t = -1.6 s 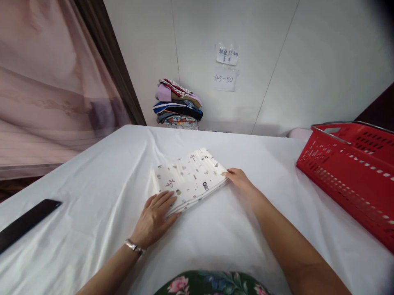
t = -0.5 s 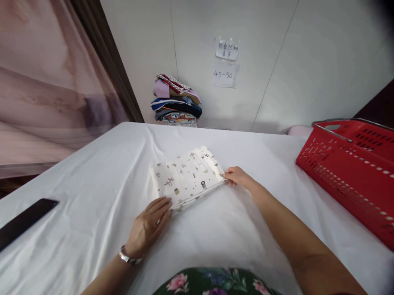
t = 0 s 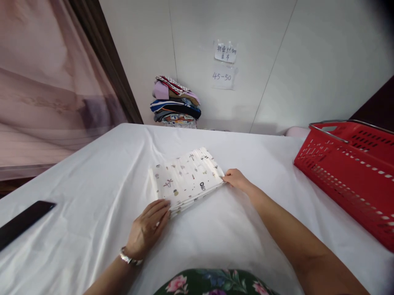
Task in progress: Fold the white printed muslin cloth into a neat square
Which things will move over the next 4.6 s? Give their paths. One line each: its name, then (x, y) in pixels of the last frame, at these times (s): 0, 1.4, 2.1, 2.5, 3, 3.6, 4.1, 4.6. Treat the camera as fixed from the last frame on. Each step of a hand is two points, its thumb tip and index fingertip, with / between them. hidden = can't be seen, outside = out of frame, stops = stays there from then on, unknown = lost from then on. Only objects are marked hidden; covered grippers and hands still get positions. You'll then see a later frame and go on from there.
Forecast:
white printed muslin cloth: (187, 179) (188, 178) (186, 183) (187, 186) (186, 182) (211, 184) stops
left hand: (168, 215)/(172, 208) (173, 206)/(173, 205) (179, 179)/(172, 170) (177, 179)/(169, 170) (161, 175)/(147, 170) (189, 163)/(182, 154) (175, 190)/(173, 184) (174, 205)/(175, 185)
right hand: (224, 179)/(226, 180) (221, 173)/(222, 171) (195, 173)/(196, 163) (194, 163)/(198, 154) (206, 163)/(206, 154) (237, 180)/(237, 172) (198, 201)/(199, 185) (194, 205)/(189, 186)

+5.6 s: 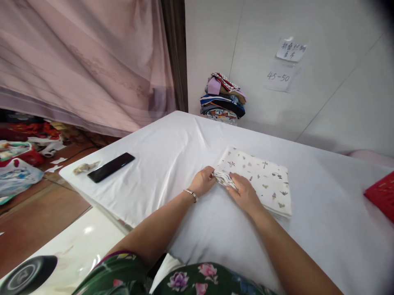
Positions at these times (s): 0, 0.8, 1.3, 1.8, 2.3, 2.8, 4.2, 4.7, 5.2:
left hand: (214, 177)/(215, 178) (220, 184)/(221, 176) (216, 176)/(218, 177) (221, 177)/(220, 174) (216, 177)/(215, 173) (212, 177)/(211, 177) (211, 177)/(211, 172) (215, 173)/(212, 172) (212, 173)/(209, 172)
right hand: (230, 186)/(228, 175) (234, 181)/(230, 181) (232, 184)/(229, 179) (232, 183)/(230, 181) (235, 188)/(227, 178) (235, 188)/(227, 178) (223, 174)/(216, 167) (221, 178)/(214, 170) (248, 197)/(239, 184)

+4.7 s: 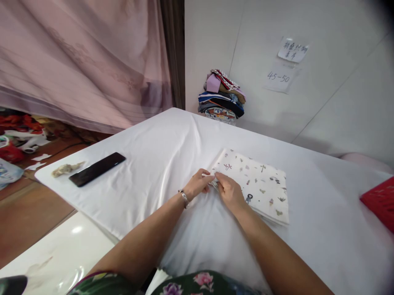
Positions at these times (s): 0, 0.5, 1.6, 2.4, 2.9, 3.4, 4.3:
white printed muslin cloth: (252, 184) (249, 183) (247, 180) (249, 179) (244, 181) (244, 182) (243, 177)
left hand: (214, 178)/(210, 177) (210, 177)/(207, 176) (209, 178)/(207, 175) (226, 169)/(226, 161) (231, 172)/(225, 159) (243, 162)/(236, 152) (227, 158)/(218, 151)
right hand: (220, 183)/(213, 175) (248, 204)/(239, 190) (281, 223)/(265, 208) (271, 198)/(266, 182) (257, 183)/(261, 174) (255, 170)/(260, 162) (272, 195)/(277, 182)

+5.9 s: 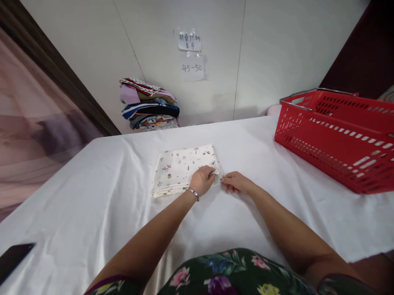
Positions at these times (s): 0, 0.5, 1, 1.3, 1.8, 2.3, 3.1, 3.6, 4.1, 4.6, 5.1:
left hand: (213, 175)/(215, 173) (215, 178)/(217, 175) (209, 172)/(212, 169) (209, 173)/(213, 170) (211, 176)/(214, 168) (209, 168)/(211, 161) (208, 171)/(212, 164) (215, 185)/(218, 172) (207, 167)/(208, 157) (208, 172)/(211, 161) (211, 179)/(216, 170)
right hand: (220, 180)/(225, 185) (220, 176)/(224, 179) (222, 179)/(225, 182) (218, 181)/(222, 183) (221, 172)/(222, 175) (216, 174)/(221, 178) (218, 178)/(223, 181) (221, 179)/(221, 182) (220, 178)/(225, 181) (217, 174)/(221, 176) (221, 169)/(221, 162)

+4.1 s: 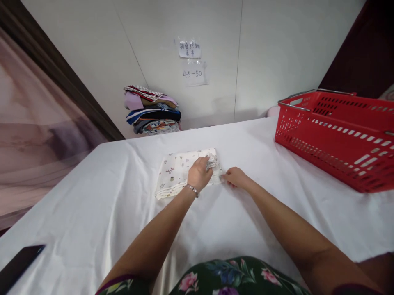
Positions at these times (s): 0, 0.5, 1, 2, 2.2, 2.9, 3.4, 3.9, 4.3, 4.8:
white printed muslin cloth: (188, 172) (186, 172) (187, 172) (189, 168) (192, 167) (213, 202) (213, 204) stops
left hand: (209, 168)/(210, 158) (210, 173)/(213, 162) (213, 180)/(218, 171) (164, 193)/(169, 176) (156, 187)/(158, 170) (179, 179)/(180, 176) (189, 183)/(190, 178) (185, 183)/(188, 183) (184, 186)/(189, 184) (190, 185)/(189, 183)
right hand: (222, 178)/(227, 181) (219, 175)/(223, 176) (222, 170)/(223, 163) (216, 158)/(214, 153) (224, 151)/(220, 152) (230, 161)/(230, 165) (220, 172)/(214, 169) (222, 172)/(219, 173) (222, 172)/(217, 173) (226, 172)/(221, 175)

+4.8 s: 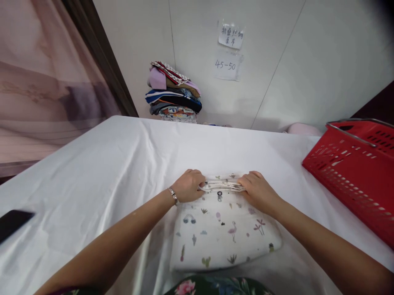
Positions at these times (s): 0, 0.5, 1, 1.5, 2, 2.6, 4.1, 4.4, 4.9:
white printed muslin cloth: (224, 223) (224, 217) (222, 217) (222, 215) (221, 215) (219, 214) (221, 207) stops
left hand: (202, 191)/(202, 188) (205, 177)/(205, 176) (201, 174)/(197, 179) (197, 172)/(194, 177) (220, 197)/(218, 179) (218, 195)/(216, 177) (188, 184)/(179, 176) (191, 177)/(183, 180) (189, 177)/(184, 175)
right hand: (247, 189)/(241, 190) (243, 175)/(241, 178) (236, 173)/(235, 176) (235, 172)/(233, 173) (230, 181)/(226, 169) (224, 190)/(223, 173) unknown

